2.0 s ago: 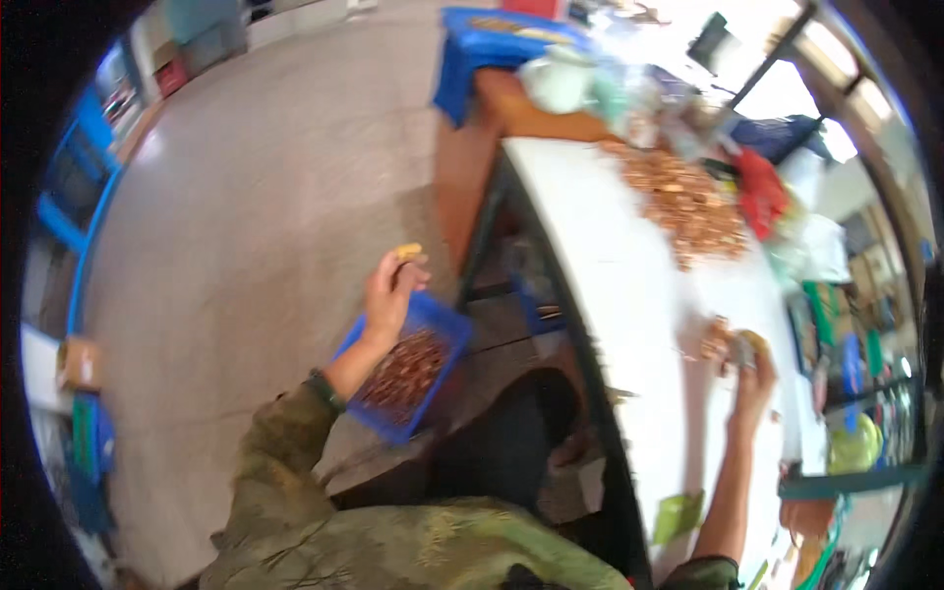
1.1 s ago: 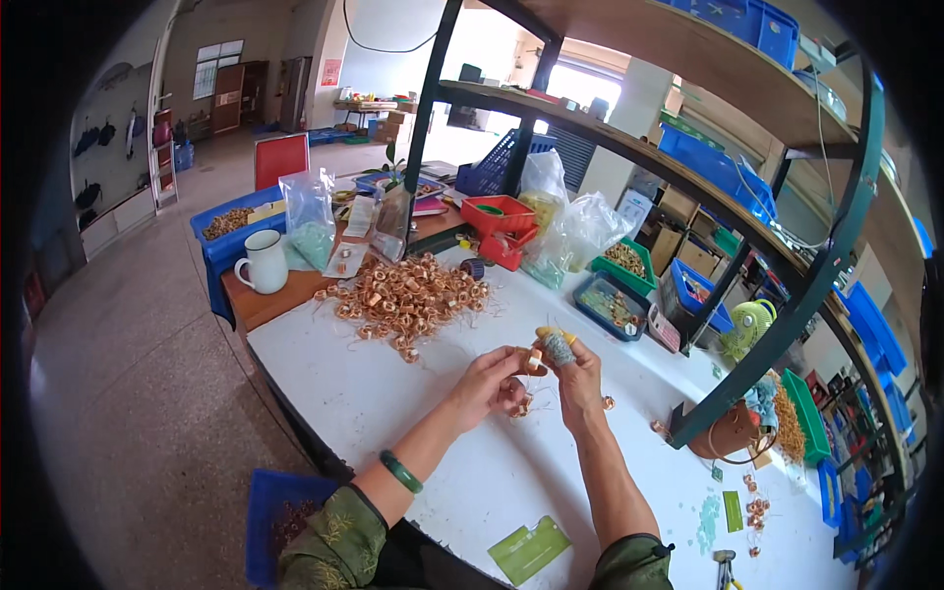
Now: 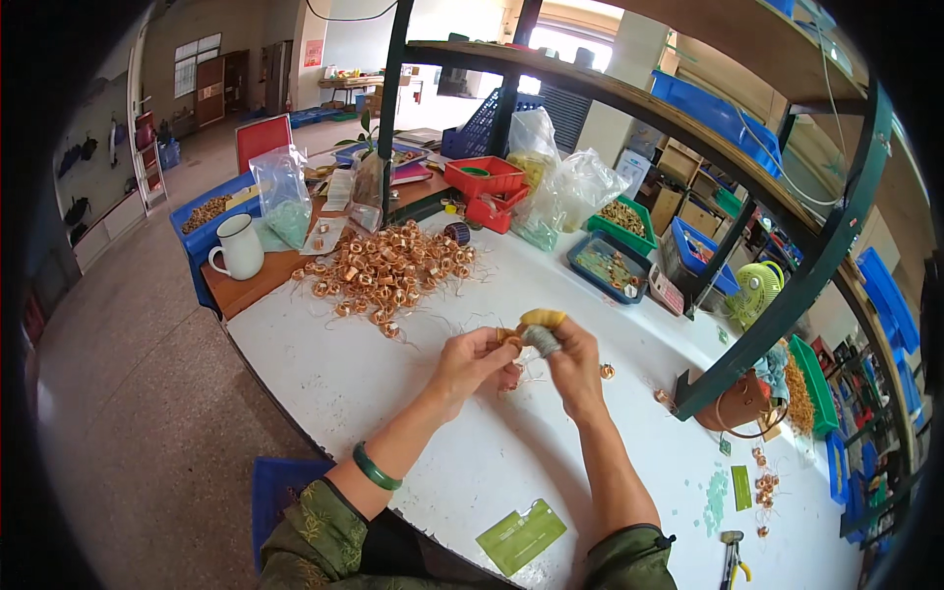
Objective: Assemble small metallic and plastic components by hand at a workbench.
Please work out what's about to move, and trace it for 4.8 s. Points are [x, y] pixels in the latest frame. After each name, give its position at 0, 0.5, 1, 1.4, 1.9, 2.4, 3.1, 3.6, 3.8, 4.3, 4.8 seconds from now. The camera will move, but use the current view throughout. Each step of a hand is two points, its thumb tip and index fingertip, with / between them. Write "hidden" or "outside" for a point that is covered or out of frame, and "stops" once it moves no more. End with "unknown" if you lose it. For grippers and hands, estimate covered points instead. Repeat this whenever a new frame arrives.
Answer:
copper wire coil: [513, 342] [519, 345] [507, 342] [507, 342] [496, 326] [486, 316] [513, 342] [508, 346] [508, 345] [507, 342] [522, 352]
left hand: [516, 353]/[518, 349] [511, 346]/[516, 343] [509, 344]/[513, 340] [509, 346]/[511, 340] [495, 331]/[500, 322] [485, 322]/[491, 310] [515, 350]/[516, 340] [515, 349]/[516, 343] [510, 348]/[507, 343] [515, 350]/[514, 342] [515, 356]/[515, 347]
right hand: [534, 346]/[522, 325] [541, 334]/[538, 315] [548, 341]/[536, 320] [551, 344]/[533, 322] [551, 338]/[541, 311] [535, 360]/[518, 326] [542, 342]/[537, 326] [533, 341]/[538, 327] [534, 347]/[526, 332] [543, 345]/[535, 323] [554, 345]/[545, 322]

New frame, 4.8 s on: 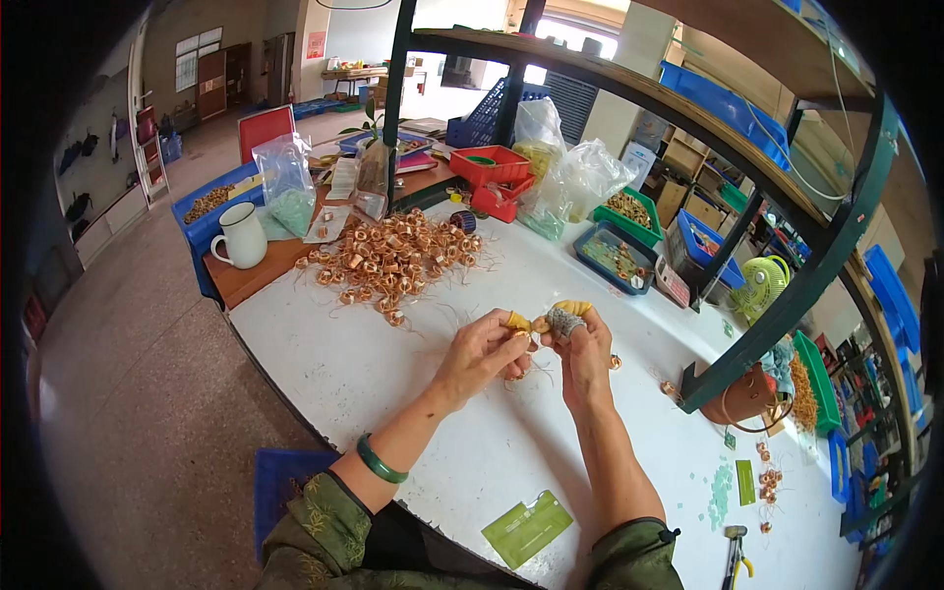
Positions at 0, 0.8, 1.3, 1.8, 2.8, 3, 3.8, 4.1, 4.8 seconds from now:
copper wire coil: [531, 341] [554, 322] [514, 320] [506, 348] [523, 337] [523, 338] [519, 324] [503, 308] [518, 332]
left hand: [523, 345]/[524, 336] [520, 355]/[530, 327] [511, 338]/[511, 309] [517, 351]/[520, 338] [524, 338]/[525, 336] [523, 340]/[523, 339] [515, 332]/[518, 317] [501, 317]/[505, 300] [518, 336]/[519, 327]
right hand: [563, 334]/[555, 310] [579, 328]/[572, 305] [573, 325]/[569, 298] [535, 338]/[523, 312] [570, 331]/[566, 299] [572, 332]/[569, 296] [584, 322]/[586, 289] [556, 331]/[548, 307] [552, 339]/[541, 322]

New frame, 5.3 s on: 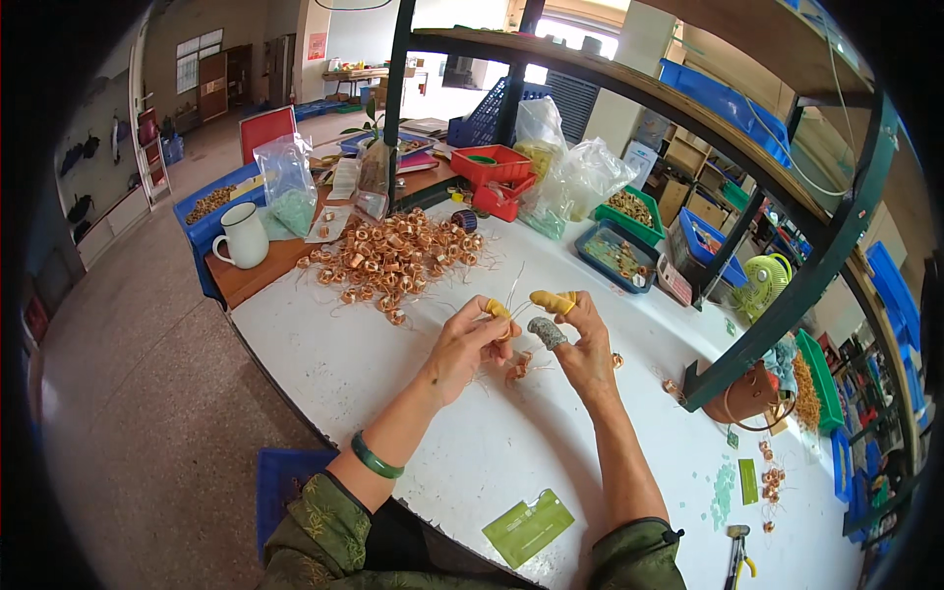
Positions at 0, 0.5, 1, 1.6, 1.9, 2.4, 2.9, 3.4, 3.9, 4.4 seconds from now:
copper wire coil: [510, 327] [518, 335] [502, 321] [505, 324] [505, 324] [512, 333] [511, 330] [518, 344] [511, 347] [508, 334]
left hand: [505, 324]/[505, 320] [513, 333]/[514, 333] [509, 327]/[505, 326] [515, 333]/[508, 331] [511, 333]/[510, 328] [518, 340]/[515, 337] [511, 330]/[509, 332] [519, 343]/[520, 347] [513, 335]/[515, 341] [513, 335]/[513, 340]
right hand: [544, 332]/[535, 311] [563, 326]/[545, 309] [565, 327]/[549, 303] [574, 319]/[554, 306] [556, 327]/[541, 309] [566, 332]/[559, 302] [553, 331]/[541, 309] [570, 317]/[564, 295] [557, 322]/[549, 302] [566, 320]/[557, 306]

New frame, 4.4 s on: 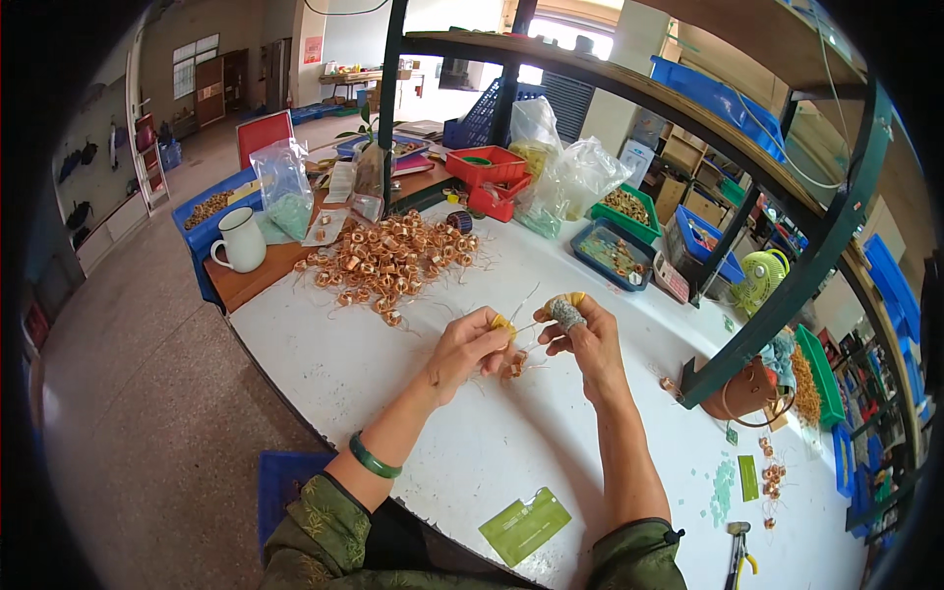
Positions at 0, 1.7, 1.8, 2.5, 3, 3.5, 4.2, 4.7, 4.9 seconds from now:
copper wire coil: [503, 333] [513, 334] [514, 334] [482, 349] [477, 343] hidden hidden hidden hidden
copper wire coil: [521, 355] [521, 355] [521, 355] [521, 355] [545, 324] [499, 310] [517, 341] [518, 348] [519, 339]
left hand: [508, 334]/[508, 340] [514, 341]/[510, 318] [516, 342]/[511, 320] [497, 328]/[495, 318] [488, 317]/[491, 315] [503, 323]/[512, 320] [525, 351]/[526, 354] [528, 357]/[527, 364] [521, 342]/[525, 353]
right hand: [561, 319]/[551, 304] [562, 318]/[549, 298] [556, 321]/[542, 302] [555, 340]/[543, 325] [568, 336]/[555, 321] [548, 342]/[529, 320] [541, 333]/[535, 302] [532, 335]/[527, 309] [543, 330]/[538, 306]

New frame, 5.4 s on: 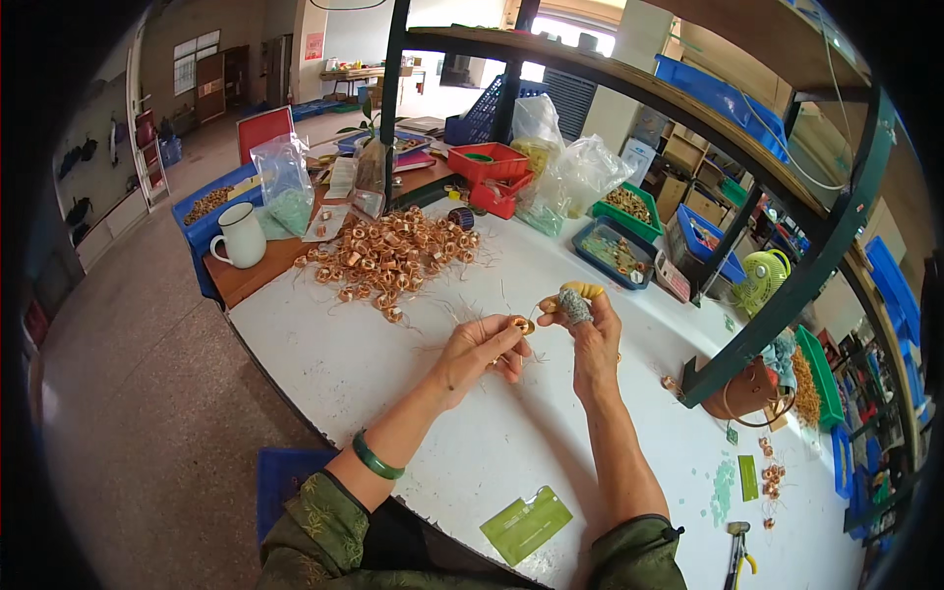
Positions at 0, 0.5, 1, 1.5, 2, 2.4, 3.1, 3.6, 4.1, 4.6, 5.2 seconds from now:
copper wire coil: [494, 360] [487, 357] [488, 357] [489, 357] [491, 357] [489, 359] [488, 364] [486, 361] [473, 347] [461, 334] [473, 346]
copper wire coil: [521, 326] [512, 326] [511, 327] [505, 324] [514, 323] [517, 332] [519, 341] [516, 339] [511, 328] [477, 300] [493, 310]
left hand: [518, 329]/[529, 332] [510, 322]/[519, 329] [512, 327]/[516, 335] [506, 321]/[516, 325] [511, 320]/[519, 326] [518, 334]/[521, 343] [516, 331]/[522, 352] [508, 316]/[521, 349] [513, 328]/[520, 334] [476, 296]/[485, 295] [492, 310]/[504, 308]
right hand: [566, 314]/[563, 292] [568, 308]/[561, 293] [539, 349]/[518, 323] [530, 348]/[519, 310] [547, 333]/[532, 305] [553, 329]/[529, 307] [558, 318]/[536, 311] [559, 318]/[538, 311] [557, 316]/[540, 304] [529, 354]/[511, 325] [540, 333]/[527, 318]

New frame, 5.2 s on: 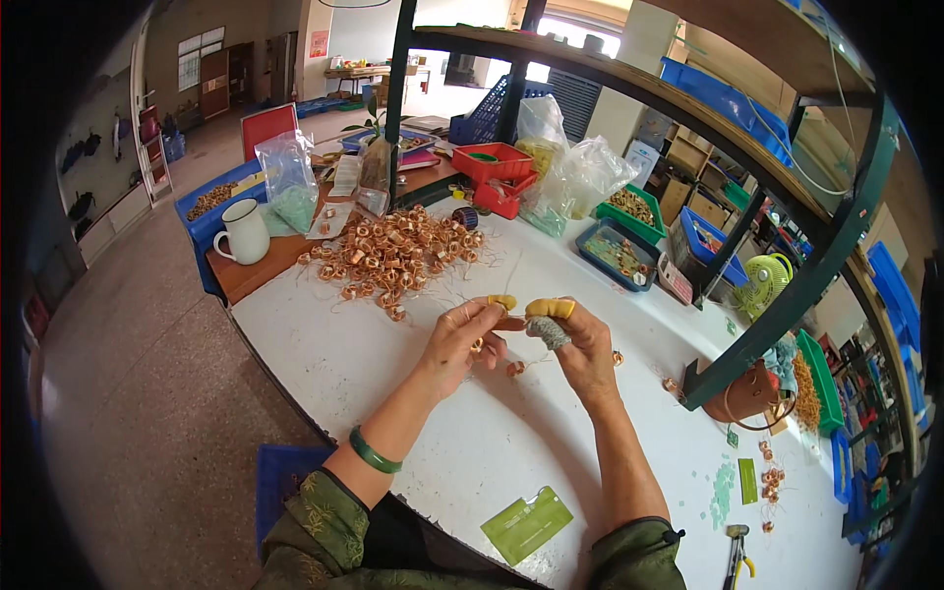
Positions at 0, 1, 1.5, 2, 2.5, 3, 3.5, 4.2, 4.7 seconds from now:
copper wire coil: [476, 345] hidden hidden [493, 369] [492, 365] [491, 361] [490, 357] [496, 360] hidden
copper wire coil: [497, 310] [519, 329] [521, 337] [525, 336] [523, 328] stops
left hand: [496, 309]/[508, 307] [527, 337]/[533, 332] [527, 343]/[534, 338] [520, 341]/[530, 345] [524, 340]/[532, 324] [522, 333]/[528, 317] [520, 333]/[525, 320] stops
right hand: [543, 334]/[531, 318] [583, 313]/[570, 297] [584, 302]/[568, 294] [591, 301]/[577, 287] [609, 302]/[609, 273] [560, 322]/[551, 294] [565, 323]/[557, 296] [565, 327]/[549, 298] [574, 323]/[556, 297]

